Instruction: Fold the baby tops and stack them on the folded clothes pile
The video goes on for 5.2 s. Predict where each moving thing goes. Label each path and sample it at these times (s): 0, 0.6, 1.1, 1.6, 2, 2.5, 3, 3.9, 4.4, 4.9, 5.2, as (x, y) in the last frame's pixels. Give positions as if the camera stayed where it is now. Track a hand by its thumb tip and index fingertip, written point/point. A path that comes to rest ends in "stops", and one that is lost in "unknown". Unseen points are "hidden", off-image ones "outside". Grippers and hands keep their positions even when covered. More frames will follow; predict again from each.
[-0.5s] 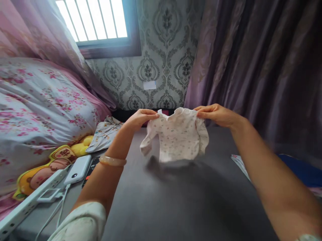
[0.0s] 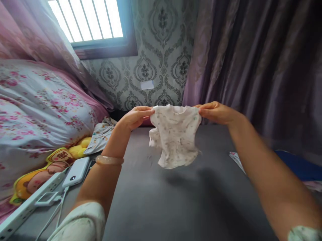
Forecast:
white patterned long-sleeve baby top: (177, 135) (175, 129) (173, 133) (169, 147) (172, 178) (171, 171) (171, 162) (170, 163) (170, 161) (170, 158) (168, 158)
left hand: (156, 112)/(155, 112) (156, 112)/(154, 113) (153, 110)/(151, 113) (141, 111)/(140, 115) (155, 145)/(154, 148) (156, 142)/(155, 143) (157, 137)/(156, 139) (162, 135)/(161, 137) (161, 135)/(159, 135) (179, 146)/(182, 144) (180, 148)/(184, 145)
right hand: (195, 112)/(194, 115) (191, 109)/(193, 112) (190, 107)/(192, 111) (194, 110)/(195, 115) (183, 142)/(187, 146) (182, 142)/(183, 144) (181, 137)/(182, 139) (175, 136)/(176, 135) (174, 136)/(174, 136) (204, 155)/(207, 156) (207, 160)/(206, 155)

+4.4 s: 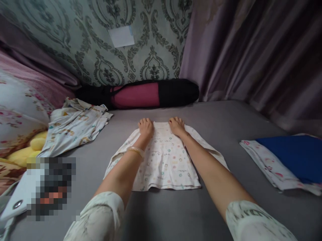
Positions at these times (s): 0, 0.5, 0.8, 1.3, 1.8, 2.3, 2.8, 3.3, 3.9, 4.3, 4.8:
left hand: (151, 122)/(149, 122) (176, 137)/(179, 134) (177, 140)/(182, 135) (176, 140)/(182, 135) (179, 141)/(181, 134) (203, 189)/(197, 181) (198, 184)/(198, 186) (196, 175)/(194, 165) (205, 186)/(198, 175) (203, 189)/(199, 186) (210, 189)/(203, 188)
right hand: (169, 122)/(169, 121) (208, 148)/(212, 149) (213, 154)/(210, 147) (238, 152)/(224, 147) (229, 145)/(227, 144) (231, 139)/(228, 138) (231, 134)/(230, 133) unknown

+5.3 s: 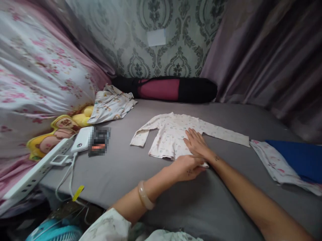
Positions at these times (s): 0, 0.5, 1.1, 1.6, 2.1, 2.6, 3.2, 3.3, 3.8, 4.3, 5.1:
left hand: (202, 168)/(202, 166) (139, 138)/(133, 138) (124, 129)/(127, 127) (130, 124)/(129, 123) (126, 116)/(127, 114) (143, 122)/(145, 120) (150, 125)/(154, 127) (148, 125)/(152, 126) (157, 129)/(154, 132) (154, 147)/(153, 141) (152, 151)/(152, 150)
right hand: (185, 140)/(186, 132) (185, 139)/(186, 131) (184, 138)/(184, 132) (151, 154)/(148, 156) (153, 146)/(151, 146) (153, 149)/(151, 146) (158, 143)/(153, 142) (156, 144)/(151, 143) (151, 153)/(150, 154) (202, 154)/(208, 162) (202, 159)/(211, 165)

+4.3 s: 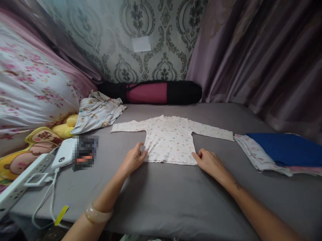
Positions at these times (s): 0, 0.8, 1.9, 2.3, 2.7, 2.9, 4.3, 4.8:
left hand: (147, 152)/(145, 146) (144, 156)/(144, 155) (161, 140)/(156, 133) unknown
right hand: (193, 153)/(199, 159) (194, 157)/(202, 162) (177, 141)/(177, 134) (180, 158)/(175, 147) (184, 176)/(175, 164) (175, 157)/(169, 156) (171, 120)/(175, 117) unknown

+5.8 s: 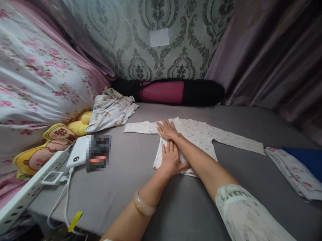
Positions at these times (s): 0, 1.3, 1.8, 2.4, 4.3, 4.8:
left hand: (191, 163)/(176, 142) (170, 145)/(171, 139) (193, 165)/(191, 151) (197, 169)/(191, 151) (212, 137)/(208, 127) (213, 139)/(208, 126)
right hand: (159, 127)/(158, 121) (185, 170)/(174, 163) (197, 164)/(192, 151) (252, 140)/(249, 138) unknown

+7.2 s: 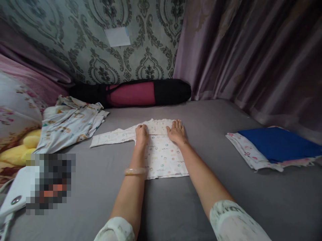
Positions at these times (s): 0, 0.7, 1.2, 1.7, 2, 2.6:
left hand: (144, 134)/(148, 128) (143, 134)/(147, 131) (146, 132)/(149, 130) (135, 127)/(137, 123) (133, 128)/(136, 126) (135, 128)/(137, 128)
right hand: (168, 127)/(174, 121) (171, 126)/(178, 121) (162, 128)/(164, 121) (151, 128)/(152, 122) (150, 128)/(152, 121) (138, 128)/(142, 122)

